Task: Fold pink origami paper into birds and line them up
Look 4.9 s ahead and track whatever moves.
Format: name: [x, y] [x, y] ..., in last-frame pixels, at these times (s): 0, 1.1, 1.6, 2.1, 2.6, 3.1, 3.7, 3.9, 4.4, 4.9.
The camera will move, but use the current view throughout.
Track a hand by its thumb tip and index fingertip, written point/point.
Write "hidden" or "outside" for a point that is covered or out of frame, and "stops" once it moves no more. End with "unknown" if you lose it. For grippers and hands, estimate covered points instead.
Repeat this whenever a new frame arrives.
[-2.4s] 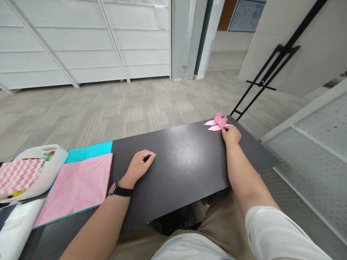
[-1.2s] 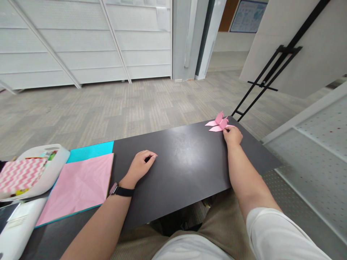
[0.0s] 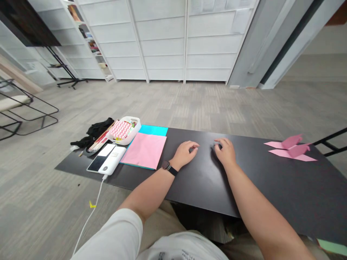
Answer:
pink origami paper sheet: [145, 150] [145, 148] [164, 140] [205, 158] [208, 160] stops
left hand: [197, 149]/[199, 149] [157, 152]/[154, 153] [174, 139]/[172, 141] [220, 161]/[217, 158] [209, 161]/[210, 150] [209, 161]/[207, 148] [213, 167]/[214, 152] [211, 174]/[211, 152] [207, 174]/[207, 154] [207, 175]/[207, 155]
right hand: [216, 145]/[213, 142] [216, 145]/[213, 144] [217, 142]/[214, 142] [222, 149]/[221, 140] [207, 151]/[206, 140] [211, 155]/[212, 146] [212, 155]/[211, 146] [212, 155]/[211, 146] [216, 175]/[213, 157] [223, 160]/[221, 148]

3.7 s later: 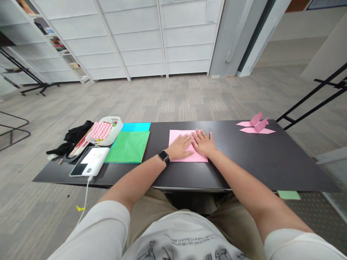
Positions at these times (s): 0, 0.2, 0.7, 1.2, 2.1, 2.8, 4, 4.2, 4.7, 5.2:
pink origami paper sheet: [188, 146] [188, 146] [188, 146] [188, 145] [187, 146] [188, 144] [187, 137] [187, 135] [187, 134] [186, 138]
left hand: [194, 152]/[194, 138] [193, 158]/[191, 139] [189, 159]/[188, 141] [190, 159]/[188, 142] [179, 150]/[181, 141] [187, 164]/[186, 158] [165, 131]/[169, 133] [166, 140]/[174, 135] [173, 142]/[174, 141] [172, 146]/[172, 146]
right hand: [193, 141]/[192, 133] [192, 141]/[192, 133] [197, 158]/[194, 143] [201, 144]/[199, 133] [192, 146]/[194, 136] [197, 144]/[195, 135] [203, 139]/[200, 140] [204, 137]/[202, 139] [204, 138]/[202, 140] [202, 143]/[200, 144]

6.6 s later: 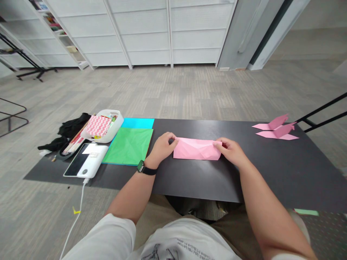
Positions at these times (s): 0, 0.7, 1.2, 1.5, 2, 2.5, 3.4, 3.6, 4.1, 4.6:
left hand: [177, 139]/[176, 142] [177, 146]/[177, 140] [188, 149]/[192, 143] [188, 154]/[197, 147] [190, 156]/[195, 148] [191, 154]/[193, 148] [194, 154]/[197, 144] stops
right hand: [214, 144]/[215, 147] [211, 143]/[211, 142] [214, 142]/[215, 136] [214, 142]/[215, 137] [213, 141]/[214, 136] [213, 141]/[214, 134] [213, 142]/[213, 134] [215, 141]/[214, 135] [197, 156]/[197, 151] [198, 156]/[199, 148]

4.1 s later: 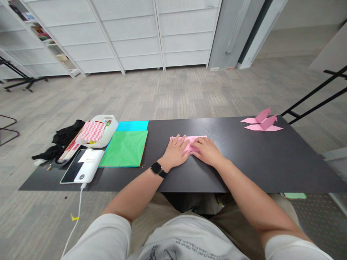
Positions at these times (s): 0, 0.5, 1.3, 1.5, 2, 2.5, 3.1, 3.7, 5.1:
left hand: [188, 151]/[189, 141] [190, 152]/[189, 140] [190, 152]/[189, 140] [190, 153]/[189, 140] [188, 152]/[188, 140] [176, 153]/[176, 137] [180, 142]/[183, 132] [191, 153]/[188, 140] [188, 150]/[190, 141]
right hand: [191, 153]/[191, 148] [192, 153]/[193, 145] [213, 145]/[216, 129] [203, 143]/[199, 137] [198, 151]/[194, 143] [198, 151]/[194, 143] [198, 151]/[194, 143] [198, 151]/[194, 143] [213, 141]/[212, 136]

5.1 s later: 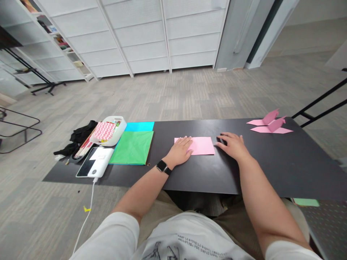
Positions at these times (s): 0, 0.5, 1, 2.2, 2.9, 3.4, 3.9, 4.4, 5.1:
pink origami paper sheet: [195, 146] [189, 143] [189, 142] [190, 140] [193, 150] [194, 149] [192, 147] [193, 148] [194, 149]
left hand: [192, 151]/[194, 142] [193, 152]/[194, 146] [195, 154]/[193, 148] [187, 149]/[191, 149] [180, 156]/[184, 156] [183, 157]/[186, 153] [185, 156]/[184, 155] [187, 158]/[186, 157] [187, 159]/[185, 159]
right hand: [217, 142]/[216, 137] [213, 146]/[202, 139] [211, 146]/[203, 140] [216, 144]/[208, 137] [204, 155]/[200, 143] [204, 155]/[199, 156] [202, 155]/[199, 155] [202, 156]/[199, 155] [202, 155]/[203, 155]

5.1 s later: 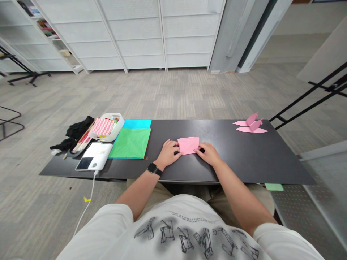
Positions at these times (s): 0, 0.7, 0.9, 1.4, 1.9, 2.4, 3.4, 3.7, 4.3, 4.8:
left hand: [182, 153]/[180, 154] [181, 144]/[178, 148] [181, 142]/[179, 145] [180, 134]/[178, 138] [180, 137]/[177, 140] [181, 139]/[178, 140] [180, 142]/[179, 144] [180, 143]/[179, 144] [184, 149]/[185, 141] [181, 145]/[186, 139]
right hand: [195, 150]/[195, 150] [196, 146]/[193, 142] [195, 141]/[190, 138] [193, 138]/[187, 135] [193, 140]/[188, 137] [192, 141]/[190, 140] stops

